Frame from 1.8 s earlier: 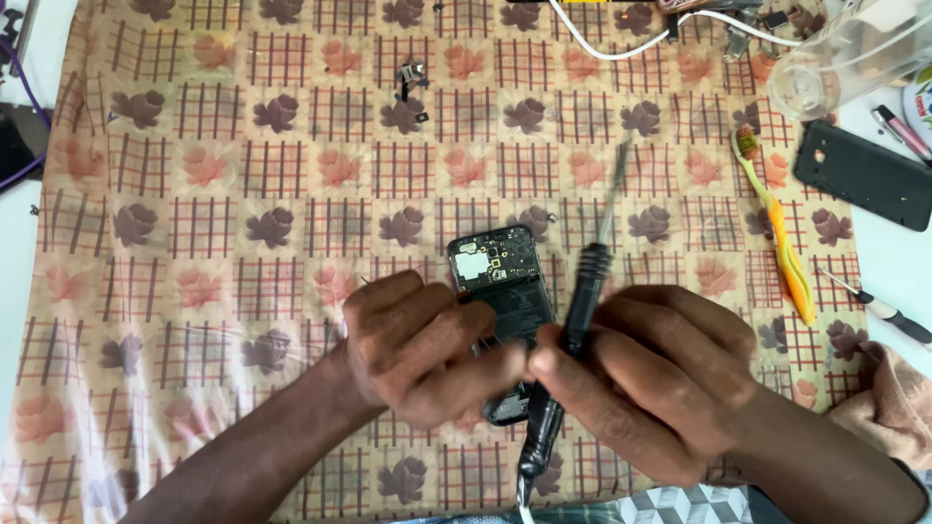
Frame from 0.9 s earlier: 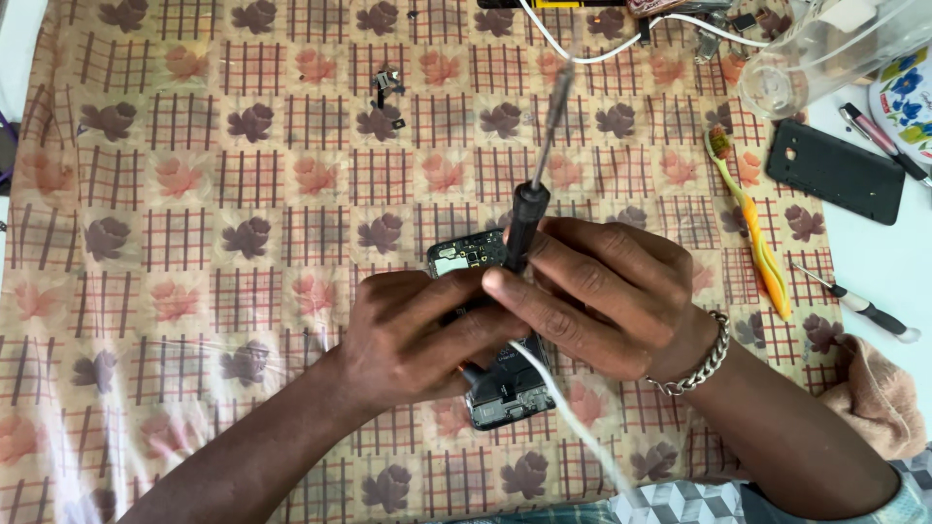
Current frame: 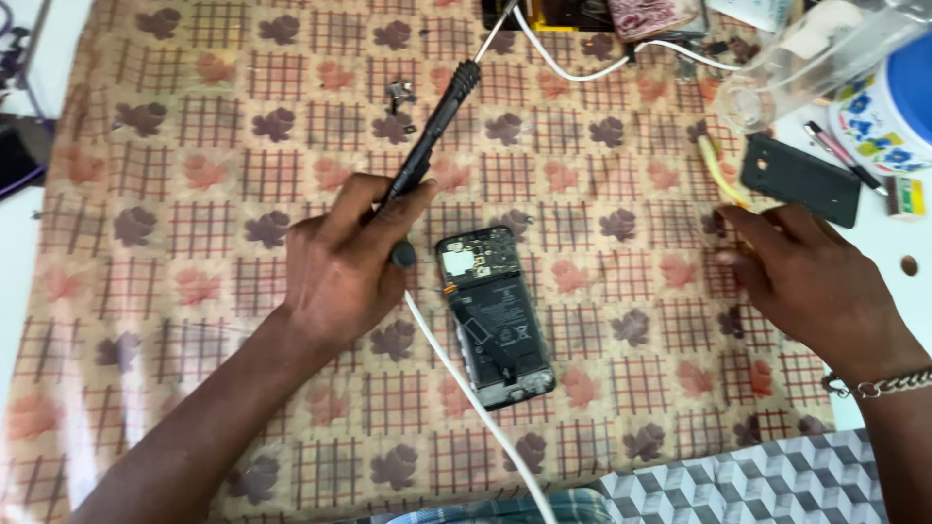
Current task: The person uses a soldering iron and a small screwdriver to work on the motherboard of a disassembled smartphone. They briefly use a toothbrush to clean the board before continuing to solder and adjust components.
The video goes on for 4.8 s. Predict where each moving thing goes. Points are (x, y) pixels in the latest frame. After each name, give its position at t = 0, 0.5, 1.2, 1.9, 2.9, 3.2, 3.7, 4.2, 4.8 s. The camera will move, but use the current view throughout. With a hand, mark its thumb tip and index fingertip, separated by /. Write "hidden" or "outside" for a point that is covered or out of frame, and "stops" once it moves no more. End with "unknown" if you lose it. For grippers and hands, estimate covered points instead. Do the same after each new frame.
black soldering iron with white cord: (443, 115) (486, 195) (468, 193) (485, 209) (476, 201) (473, 194) (481, 202) (476, 209) (476, 210)
yellow and orange toothbrush: (740, 201) (722, 224) (547, 257) (566, 228) (661, 199) (645, 198) (574, 216) (546, 246) (535, 251)
small black and orange screwdriver: (402, 255) (436, 284) (434, 274) stops
left hand: (382, 235)/(426, 183) (424, 257)/(452, 239) (436, 278)/(450, 230) (436, 285)/(459, 243) (432, 278)/(459, 234) (439, 272)/(452, 234) (424, 276)/(453, 239) stops
right hand: (740, 261)/(733, 214) (743, 245)/(730, 211) (550, 261)/(556, 243) (577, 241)/(593, 228) (672, 207)/(695, 183) (651, 202)/(669, 185) (594, 228)/(591, 216) (556, 259)/(568, 239) (541, 250)/(557, 231)

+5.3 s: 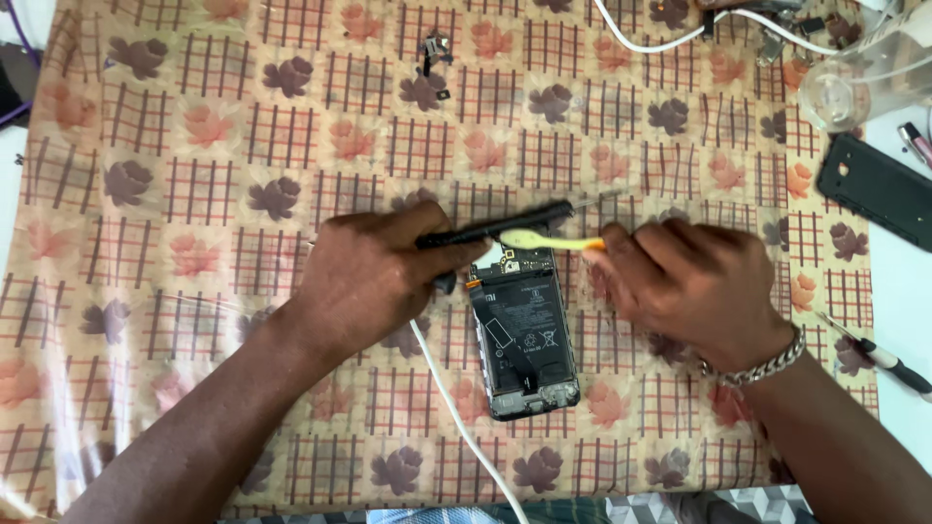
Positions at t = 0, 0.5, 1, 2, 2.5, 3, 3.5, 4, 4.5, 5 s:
black soldering iron with white cord: (510, 223) (482, 175) (478, 181) (481, 179) (575, 252) (726, 237) (691, 176) (683, 179) stops
yellow and orange toothbrush: (599, 245) (613, 244) (621, 246) (707, 172) (715, 163) stops
small black and orange screwdriver: (444, 281) (446, 275) (436, 278) (437, 281) (470, 394) (437, 286) (456, 296) stops
left hand: (436, 259)/(479, 240) (433, 265)/(471, 216) (461, 280)/(462, 227) (468, 282)/(467, 226) (531, 390)/(550, 331) (481, 271)/(465, 225) (487, 310)/(484, 251) (478, 294)/(476, 240) (473, 294)/(482, 253) (469, 294)/(484, 253)
right hand: (595, 251)/(617, 233) (616, 251)/(626, 235) (616, 255)/(633, 246) (704, 178)/(721, 184) (558, 284)/(561, 250) (710, 252)/(694, 219) (714, 176)/(659, 190) (695, 179)/(652, 186) stops

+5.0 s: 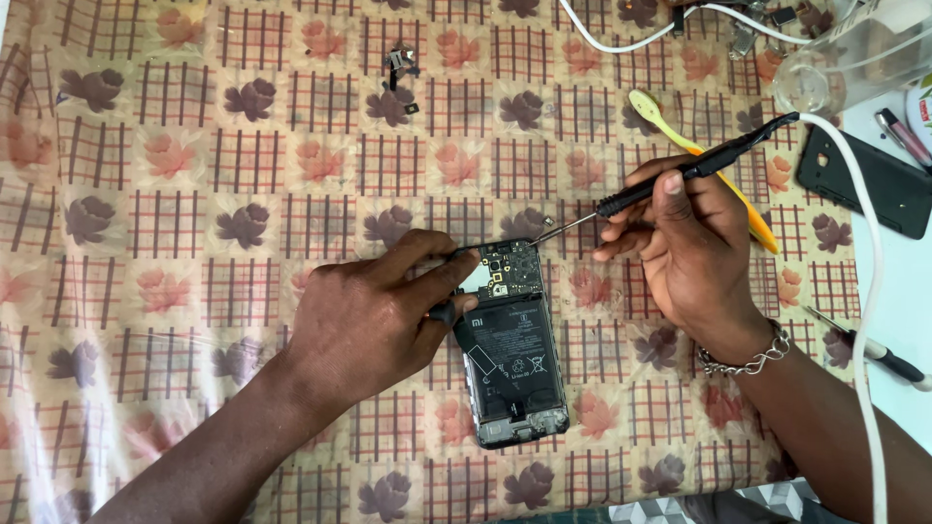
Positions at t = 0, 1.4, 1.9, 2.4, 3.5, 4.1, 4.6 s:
small black and orange screwdriver: (441, 313) (375, 309) (372, 312) (396, 244) (392, 227) (403, 241) (411, 254)
left hand: (455, 308)/(468, 265) (438, 291)/(439, 226) (395, 304)/(427, 265) (435, 275)/(429, 234) (432, 258)/(406, 228) (435, 267)/(421, 238) (441, 273)/(425, 242)

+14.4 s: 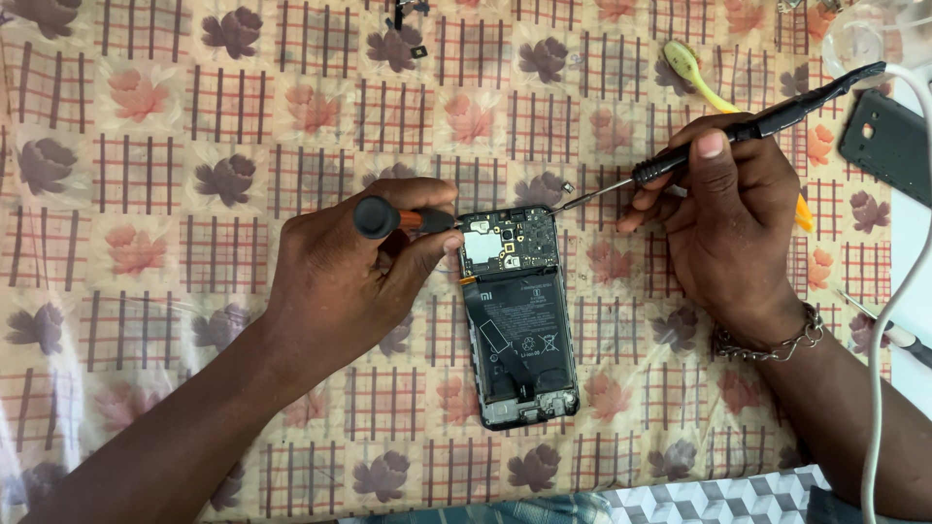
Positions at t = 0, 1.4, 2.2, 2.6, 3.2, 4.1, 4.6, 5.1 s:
black soldering iron with white cord: (711, 141) (706, 143) (704, 145) (701, 156) (687, 170) (696, 221) (697, 248) (692, 189)
right hand: (717, 140)/(675, 154) (713, 145)/(669, 159) (710, 146)/(667, 157) (714, 158)/(666, 168) (690, 173)/(650, 178) (673, 226)/(658, 207) (660, 248)/(655, 224) (692, 203)/(662, 206)

